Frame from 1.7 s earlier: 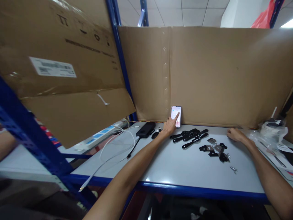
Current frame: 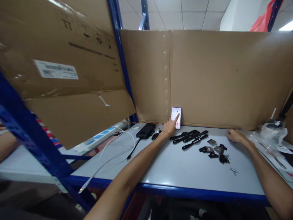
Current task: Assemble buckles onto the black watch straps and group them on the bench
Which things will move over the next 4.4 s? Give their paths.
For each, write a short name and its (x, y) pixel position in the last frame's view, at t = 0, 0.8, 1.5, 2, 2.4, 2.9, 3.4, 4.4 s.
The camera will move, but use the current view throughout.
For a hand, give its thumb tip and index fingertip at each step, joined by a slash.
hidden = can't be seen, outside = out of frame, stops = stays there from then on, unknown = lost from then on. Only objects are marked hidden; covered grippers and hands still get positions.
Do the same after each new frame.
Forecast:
right hand: (229, 136)/(228, 139) (229, 136)/(229, 139) (229, 136)/(228, 139) (229, 136)/(228, 139) (229, 136)/(228, 139) (229, 136)/(229, 139) (226, 134)/(224, 135) (195, 147)/(194, 146)

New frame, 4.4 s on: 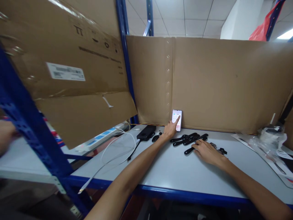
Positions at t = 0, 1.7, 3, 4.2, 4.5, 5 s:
left hand: (173, 128)/(178, 115) (177, 131)/(175, 127) (176, 131)/(174, 116) unknown

